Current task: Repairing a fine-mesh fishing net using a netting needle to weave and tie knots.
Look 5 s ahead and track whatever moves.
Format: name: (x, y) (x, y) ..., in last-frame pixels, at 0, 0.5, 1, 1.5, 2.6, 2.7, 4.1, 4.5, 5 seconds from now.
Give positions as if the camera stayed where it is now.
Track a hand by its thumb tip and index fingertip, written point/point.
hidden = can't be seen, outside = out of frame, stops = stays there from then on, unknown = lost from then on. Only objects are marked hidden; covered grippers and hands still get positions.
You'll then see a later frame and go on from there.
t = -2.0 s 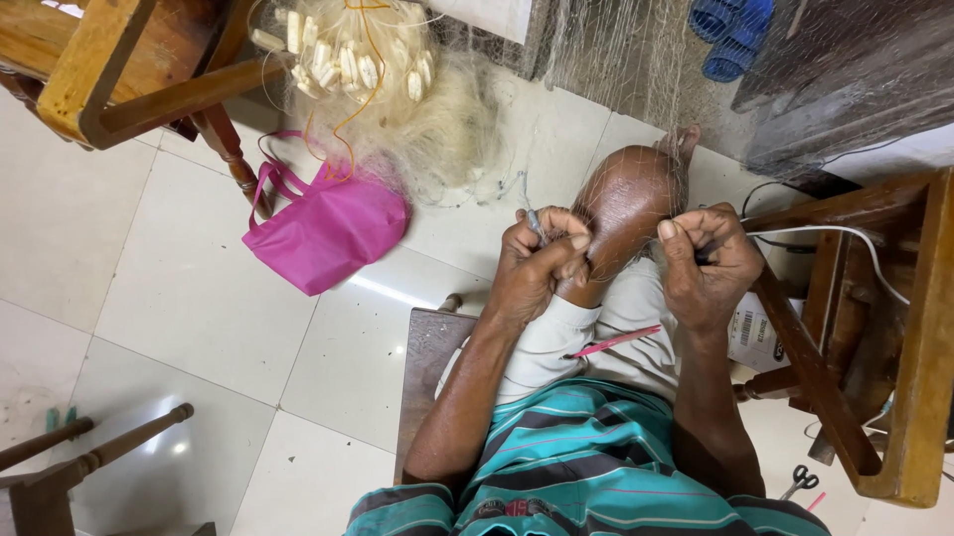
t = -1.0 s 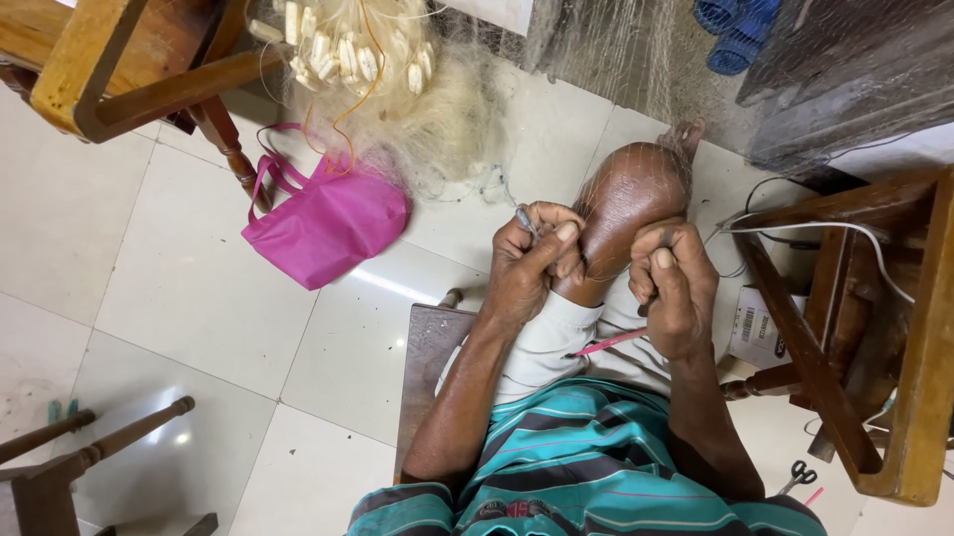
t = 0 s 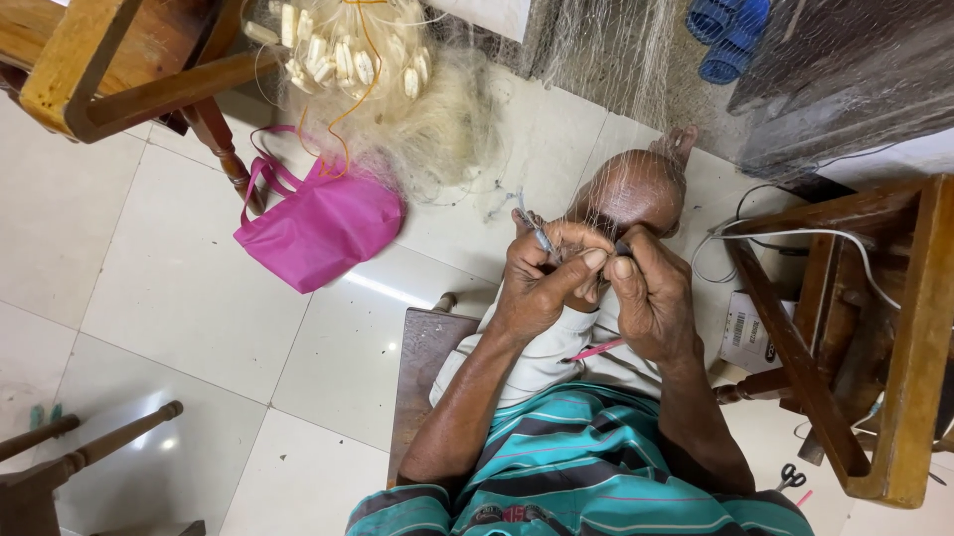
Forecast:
small dark-handled knife: (623, 250) (624, 266) (625, 282) (625, 296) (655, 284) (653, 286) (659, 284) (663, 282) (691, 251)
left hand: (604, 256)/(610, 240) (604, 256)/(612, 239) (608, 258)/(612, 239) (615, 258)/(619, 251) (570, 229)/(598, 223) (557, 229)/(591, 215) (507, 229)/(537, 206) (500, 224)/(536, 201) (568, 235)/(570, 218)
right hand: (623, 257)/(609, 278) (629, 247)/(612, 282) (628, 252)/(612, 295) (626, 253)/(613, 294) (651, 236)/(653, 239) (646, 233)/(651, 214) (659, 226)/(662, 242) (657, 223)/(662, 235) (646, 220)/(652, 230)

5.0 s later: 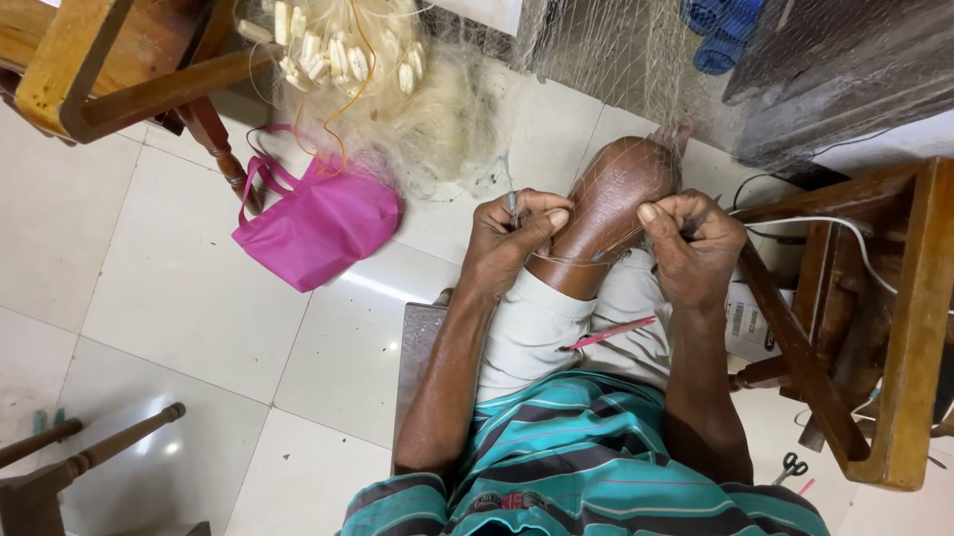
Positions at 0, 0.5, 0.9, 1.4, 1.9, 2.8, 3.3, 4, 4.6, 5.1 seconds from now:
small dark-handled knife: (687, 235) (694, 230) (693, 231) (689, 234) (690, 230) (719, 223) (694, 244) (725, 225) (732, 232) (667, 261)
left hand: (564, 222)/(566, 205) (535, 202)/(536, 198) (569, 227)/(563, 207) (544, 208)/(545, 205) (541, 204)/(543, 200) (537, 198)/(538, 198) (520, 195)/(519, 195) (497, 187)/(495, 188) (488, 182)/(488, 184) (456, 177)/(463, 177)
right hand: (642, 206)/(648, 216) (650, 204)/(658, 214) (642, 205)/(653, 216) (640, 207)/(651, 215) (636, 206)/(651, 209) (680, 192)/(691, 189) (655, 214)/(669, 208) (683, 203)/(694, 195) (756, 206)/(723, 209) (613, 256)/(641, 251)

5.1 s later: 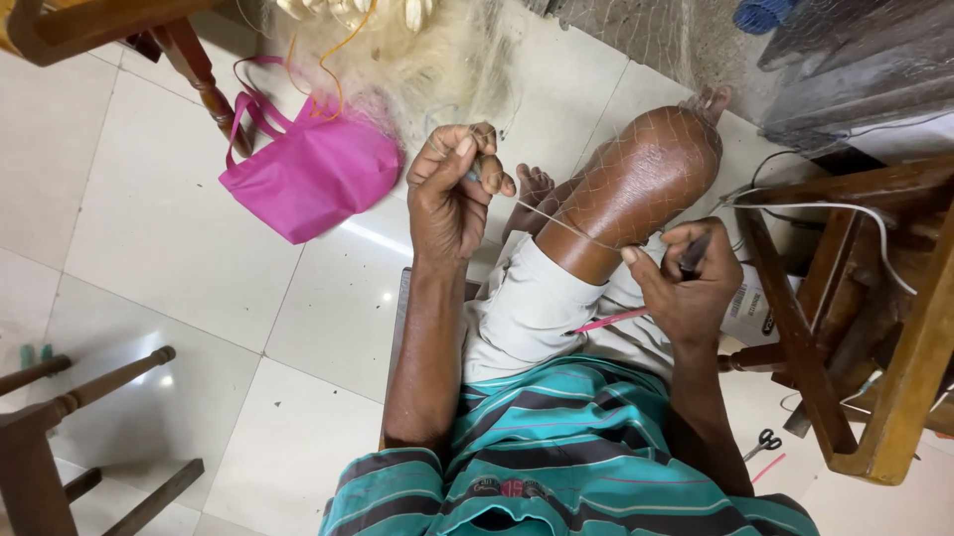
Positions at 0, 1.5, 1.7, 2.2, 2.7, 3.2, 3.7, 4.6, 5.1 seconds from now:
fine-mesh fishing net: (644, 146) (652, 143) (647, 138) (640, 152) (650, 164) (650, 164) (650, 164) (665, 144) (657, 139)
pink netting needle: (614, 319) (614, 319) (614, 319) (614, 319) (614, 319) (618, 320) (596, 323) (688, 250) (649, 264)
small dark-handled knife: (695, 255) (774, 235) (746, 245) (643, 266) (512, 277) (424, 307) (429, 307) hidden hidden
left hand: (468, 144)/(477, 146) (478, 153)/(484, 153) (482, 146)/(499, 149) (521, 188)/(539, 181) (492, 303)/(500, 293) (429, 336)/(434, 325) (424, 338)/(421, 341) (557, 134)/(598, 140) (541, 164)/(543, 158)
right hand: (635, 244)/(667, 240) (746, 198)/(740, 222) (783, 214)/(765, 212) (647, 258)/(641, 247) (520, 269)/(524, 259) (650, 305)/(645, 299) (609, 334)/(606, 325) (653, 262)/(673, 257) (635, 264)/(639, 269)

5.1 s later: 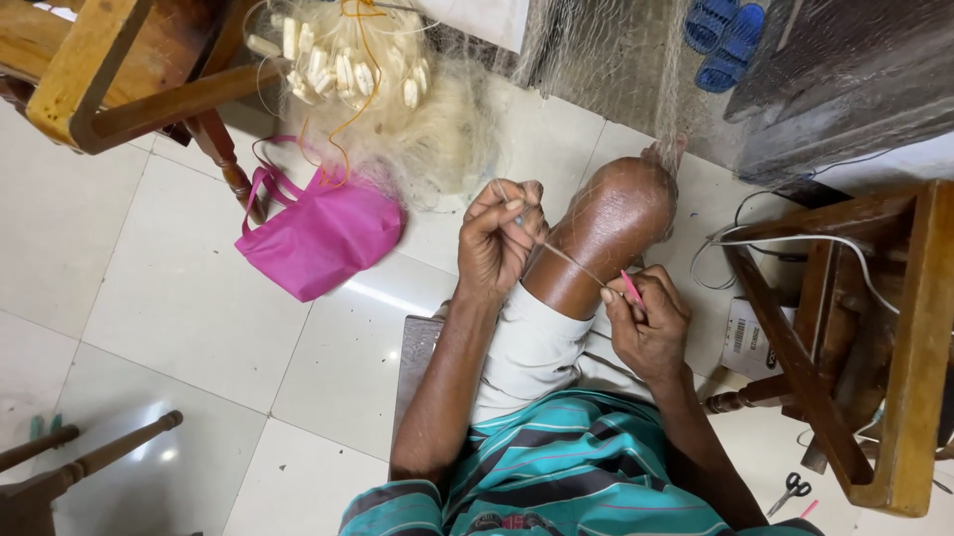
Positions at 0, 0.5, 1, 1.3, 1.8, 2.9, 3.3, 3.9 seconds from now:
pink netting needle: (634, 292) (660, 288) (746, 260) (738, 276) (845, 246) hidden hidden hidden
left hand: (520, 203)/(522, 198) (580, 243)/(581, 223) (546, 229)/(529, 244) (684, 365)/(677, 252) (575, 305)/(586, 310) (428, 255)/(436, 257) (453, 250)/(459, 253) (528, 217)/(551, 218)
right hand: (611, 286)/(616, 291) (635, 286)/(638, 287) (741, 260)/(710, 267) (728, 289)/(694, 278) (892, 237)/(858, 226) unknown

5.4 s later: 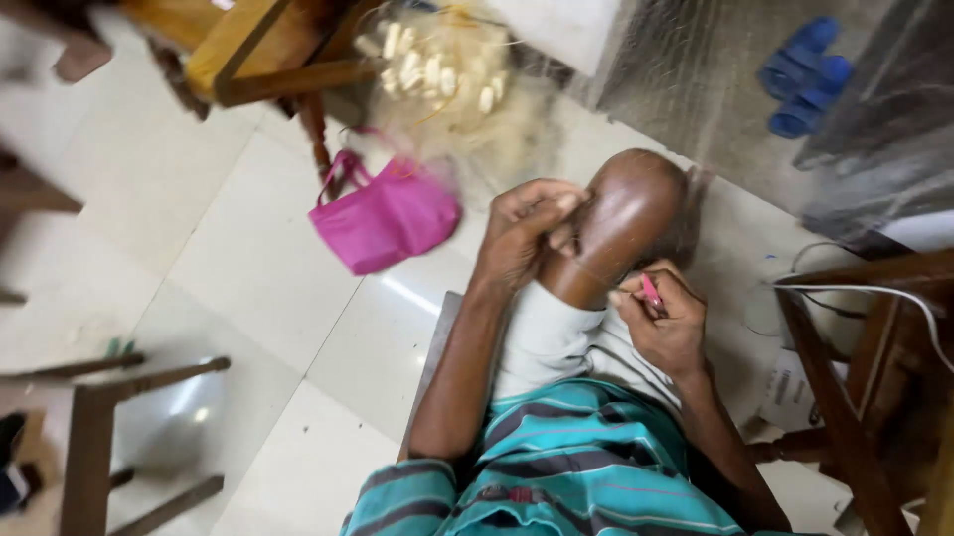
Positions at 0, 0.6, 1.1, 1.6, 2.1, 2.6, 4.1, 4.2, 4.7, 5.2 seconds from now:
fine-mesh fishing net: (629, 179) (649, 162) (644, 149) (662, 165) (671, 160) (673, 161) (629, 147) stops
pink netting needle: (651, 293) (705, 256) (687, 241) (737, 263) (737, 260) (735, 244) (703, 178) (703, 177) (697, 180) (660, 192)
left hand: (574, 202)/(583, 187) (580, 188)/(589, 185) (597, 197)/(608, 194) (608, 203)/(611, 193) (611, 182)/(613, 180) (624, 201)/(624, 186) (610, 214)/(617, 219) (612, 214)/(618, 218) (614, 216)/(624, 222) (620, 219)/(628, 217)
right hand: (615, 290)/(628, 293) (678, 238)/(673, 251) (666, 224)/(659, 229) (724, 241)/(713, 253) (725, 238)/(718, 249) (711, 228)/(703, 239) (662, 192)/(662, 183) (661, 190)/(661, 186) (658, 196)/(665, 188) (617, 216)/(631, 187)

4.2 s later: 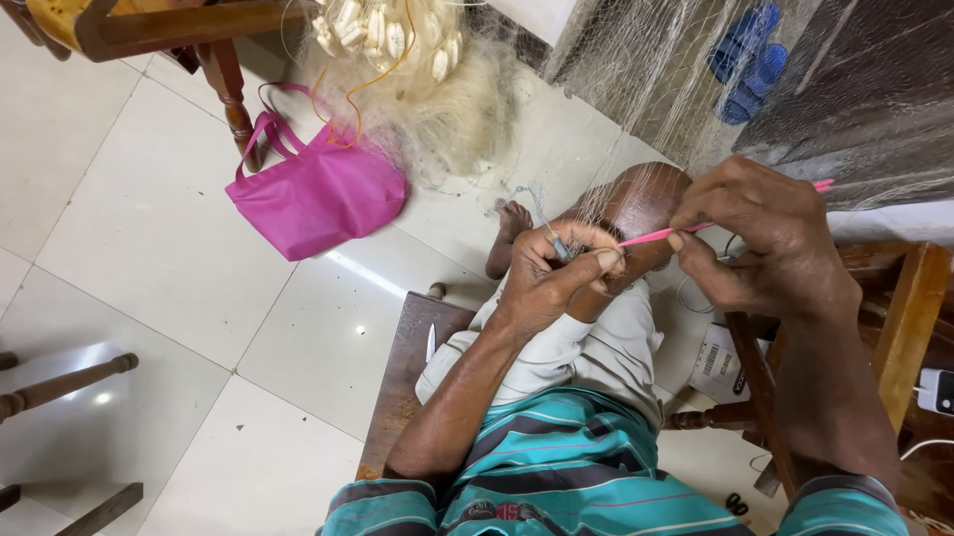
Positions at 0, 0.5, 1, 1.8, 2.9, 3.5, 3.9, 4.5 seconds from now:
fine-mesh fishing net: (626, 179) (631, 180) (626, 179) (680, 182) (673, 181) (680, 184) (670, 179) (681, 183)
pink netting needle: (718, 217) (714, 223) (675, 239) (708, 400) (680, 314) (679, 306) (665, 304) (675, 329)
left hand: (613, 254)/(619, 257) (619, 261)/(628, 265) (623, 262)/(629, 254) (611, 243)/(614, 232) (611, 255)/(616, 232) (613, 245)/(616, 228) (587, 240)/(600, 228) (592, 257)/(606, 244)
right hand: (669, 229)/(671, 227) (669, 239)/(678, 232) (623, 262)/(642, 234) (716, 401)/(685, 383) (633, 310)/(646, 287) (633, 294)/(649, 278) (617, 293)/(634, 278) (620, 311)/(634, 300)

